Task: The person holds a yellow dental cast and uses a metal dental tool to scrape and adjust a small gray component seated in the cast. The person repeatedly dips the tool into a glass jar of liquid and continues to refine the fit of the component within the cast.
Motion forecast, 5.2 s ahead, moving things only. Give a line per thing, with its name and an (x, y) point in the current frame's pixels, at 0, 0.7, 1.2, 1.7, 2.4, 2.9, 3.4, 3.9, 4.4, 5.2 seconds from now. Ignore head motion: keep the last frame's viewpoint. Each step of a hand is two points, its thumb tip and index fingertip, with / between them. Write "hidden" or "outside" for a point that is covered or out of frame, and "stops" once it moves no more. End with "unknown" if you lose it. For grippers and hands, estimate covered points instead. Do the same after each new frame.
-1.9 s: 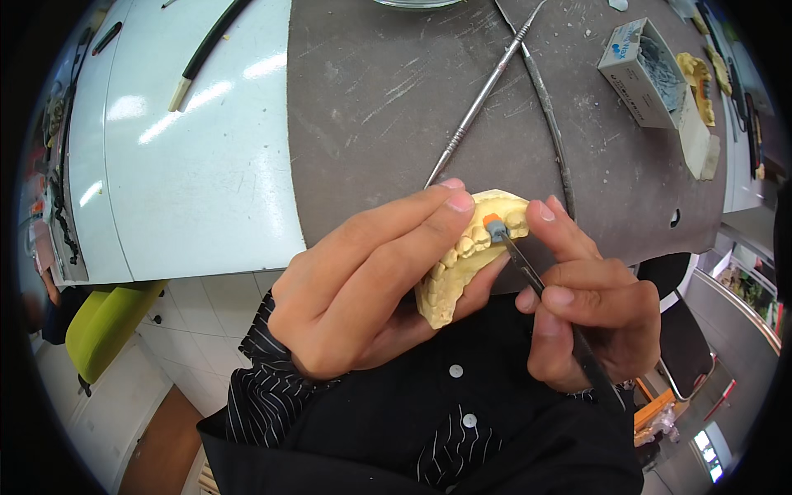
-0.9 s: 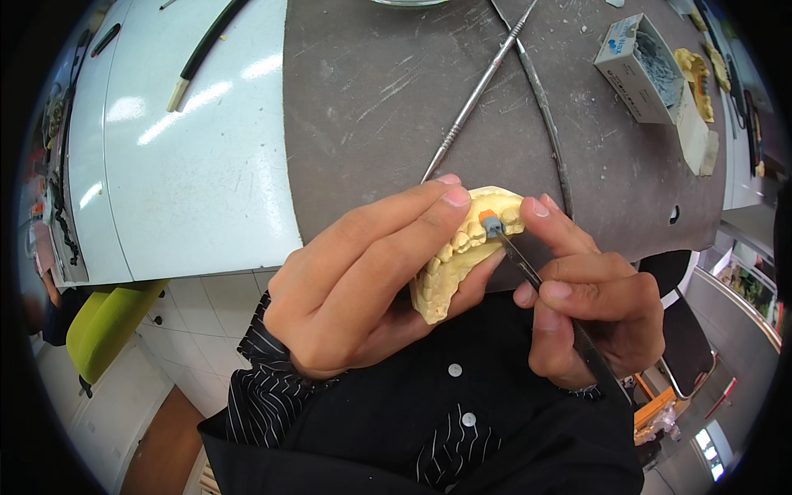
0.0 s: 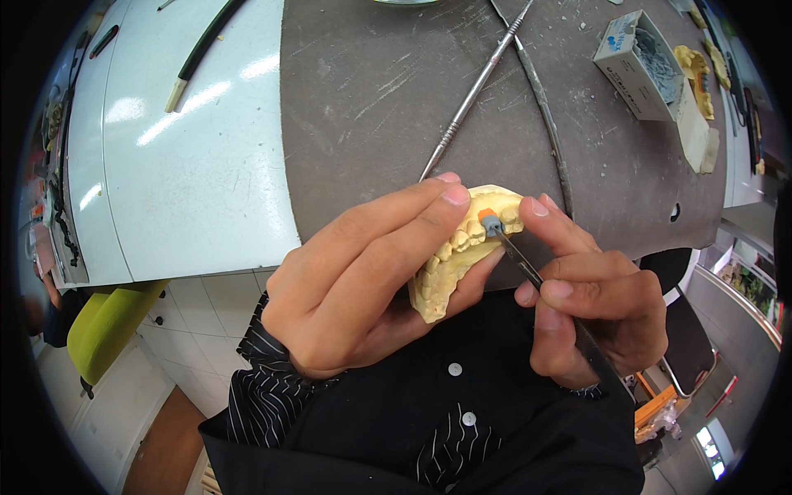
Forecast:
yellow dental cast with gray crown: hidden hidden hidden hidden (463, 246) (469, 249) (471, 247) (469, 248) (464, 247) (468, 272)
metal scalpel with flat handle: (567, 317) (569, 315) (570, 319) (569, 316) (578, 318) (572, 329) (572, 329) (570, 333) (575, 323) (608, 327)
right hand: (544, 305)/(565, 293) (543, 303)/(564, 296) (543, 303)/(568, 294) (541, 301)/(565, 292) (554, 311)/(573, 293) (546, 313)/(565, 305) (538, 315)/(566, 305) (536, 318)/(561, 311) (541, 313)/(564, 298) (601, 330)/(620, 296)

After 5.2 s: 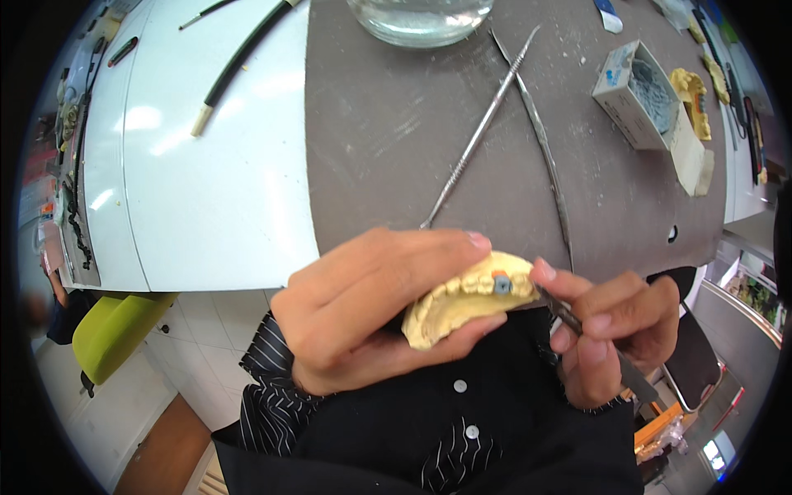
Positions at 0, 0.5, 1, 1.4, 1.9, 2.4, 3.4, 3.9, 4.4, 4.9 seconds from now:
yellow dental cast with gray crown: (468, 293) (454, 285) (445, 273) (448, 270) (460, 276) (600, 415) (567, 233) (556, 232) stops
metal scalpel with flat handle: (596, 344) (590, 343) (552, 331) (551, 325) (634, 300) (626, 321) (667, 241) (714, 283) (643, 329) (642, 329)
left hand: (471, 319)/(470, 237) (480, 304)/(450, 227) (479, 282)/(426, 224) (467, 271)/(442, 214) (481, 289)/(467, 231) (591, 408)/(653, 370) (567, 174)/(545, 162) (542, 203)/(549, 146) (548, 225)/(540, 145) (558, 234)/(521, 143)
right hand: (589, 347)/(609, 315) (568, 345)/(594, 318) (529, 329)/(562, 303) (520, 333)/(557, 301) (610, 297)/(642, 270) (614, 293)/(631, 285) (596, 243)/(630, 184) (736, 368)/(719, 209) (613, 300)/(639, 280) (612, 301)/(635, 278)

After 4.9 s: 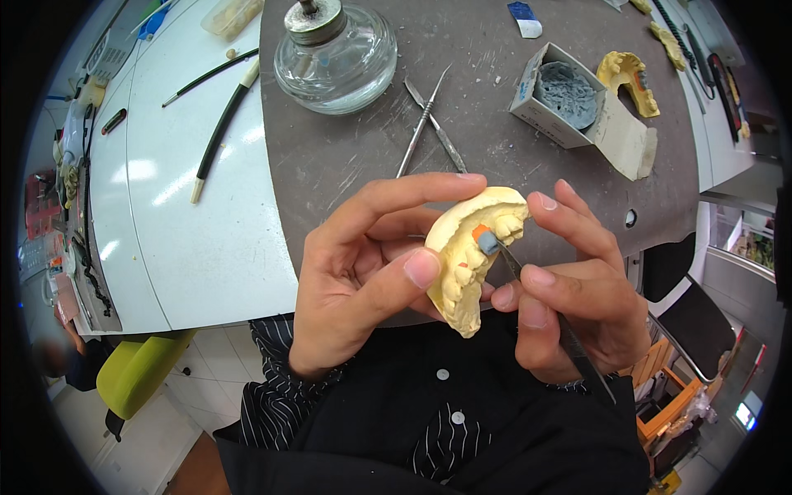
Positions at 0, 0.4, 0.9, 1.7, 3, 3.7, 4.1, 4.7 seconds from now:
metal scalpel with flat handle: (558, 321) (558, 326) (575, 336) (567, 332) (566, 329) (571, 327) (573, 327) (563, 339)
left hand: (441, 256)/(440, 177) (448, 264)/(444, 178) (458, 288)/(473, 198) (447, 272)/(458, 179) (449, 270)/(458, 190) (448, 272)/(454, 191) (449, 271)/(458, 190) (449, 280)/(458, 191)
right hand: (535, 298)/(529, 279) (534, 300)/(527, 280) (553, 312)/(545, 302) (546, 309)/(539, 292) (542, 306)/(535, 285) unknown

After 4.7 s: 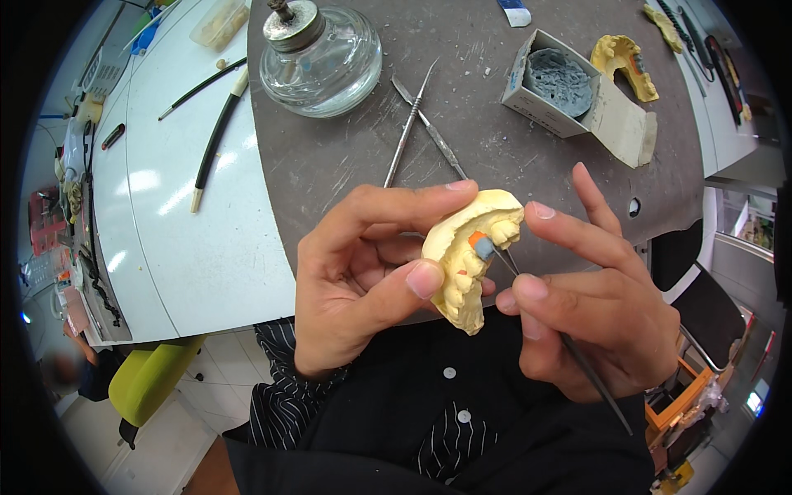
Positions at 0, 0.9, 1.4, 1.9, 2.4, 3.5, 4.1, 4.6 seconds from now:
left hand: (440, 279)/(448, 188) (433, 270)/(439, 188) (430, 267)/(447, 182) (432, 264)/(449, 183) (429, 264)/(448, 181) (430, 269)/(435, 186) (421, 235)/(462, 186) (447, 251)/(460, 179)
right hand: (551, 312)/(525, 294) (542, 308)/(524, 285) (543, 315)/(526, 289) (541, 312)/(530, 292) (535, 315)/(527, 289) (542, 312)/(521, 289) (547, 302)/(541, 284) (550, 293)/(532, 277)

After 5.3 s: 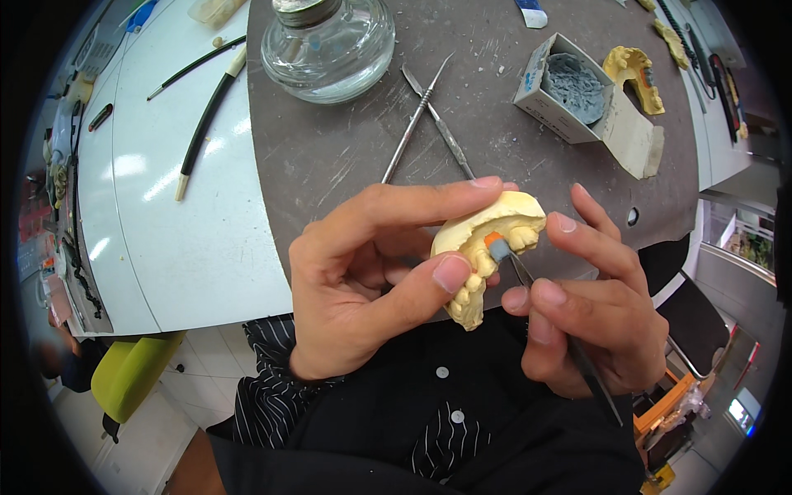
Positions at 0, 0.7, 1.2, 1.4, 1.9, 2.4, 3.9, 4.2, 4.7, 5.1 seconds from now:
yellow dental cast with gray crown: (480, 247) (482, 247) (477, 245) (480, 243) (478, 246) (477, 253) (471, 291) (473, 275) stops
metal scalpel with flat handle: (566, 335) (559, 343) (549, 350) (554, 347) (564, 340) (569, 343) (567, 363) (570, 338) stops
left hand: (468, 264)/(458, 181) (469, 263)/(460, 181) (469, 266)/(453, 179) (471, 265)/(455, 178) (471, 269)/(452, 174) (461, 264)/(462, 183) (448, 287)/(452, 219) (449, 278)/(449, 208) (446, 274)/(445, 203) (443, 269)/(443, 202)
right hand: (552, 312)/(541, 292) (546, 325)/(539, 302) (533, 328)/(530, 298) (542, 328)/(536, 296) (549, 319)/(538, 291) (548, 318)/(536, 299) (545, 341)/(538, 324) (541, 329)/(538, 305) (542, 319)/(535, 298) (544, 317)/(535, 299)

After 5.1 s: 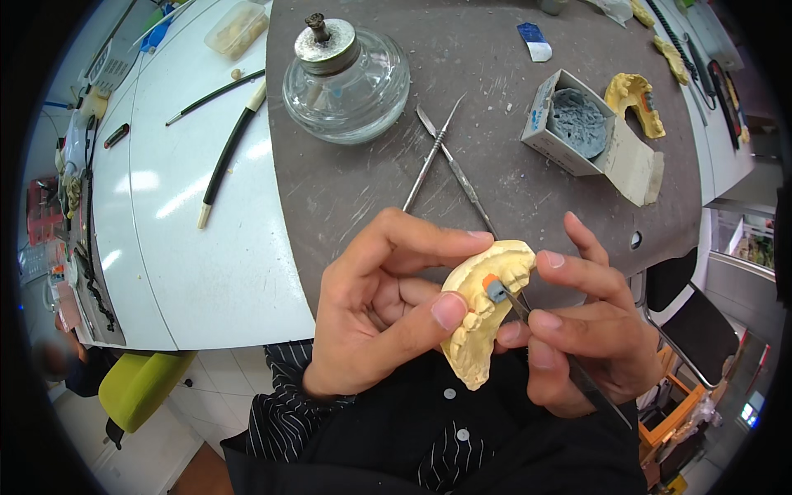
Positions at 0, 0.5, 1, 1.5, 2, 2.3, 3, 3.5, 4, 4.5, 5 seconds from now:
yellow dental cast with gray crown: (480, 304) (479, 306) (479, 307) (478, 305) (478, 305) (478, 304) (480, 318) (476, 309) (480, 307) (475, 325) (477, 320)
metal scalpel with flat handle: (567, 359) (565, 361) (565, 365) (557, 375) (555, 377) (552, 379) (569, 380) (588, 361) (572, 370) (602, 377) (617, 340)
right hand: (547, 341)/(537, 328) (543, 348)/(537, 334) (544, 351)/(535, 336) (539, 356)/(530, 338) (536, 357)/(527, 335) (537, 359)/(527, 338) (552, 370)/(537, 354) (558, 338)/(543, 327) (547, 340)/(537, 333) (582, 370)/(583, 342) (578, 350)/(578, 294)

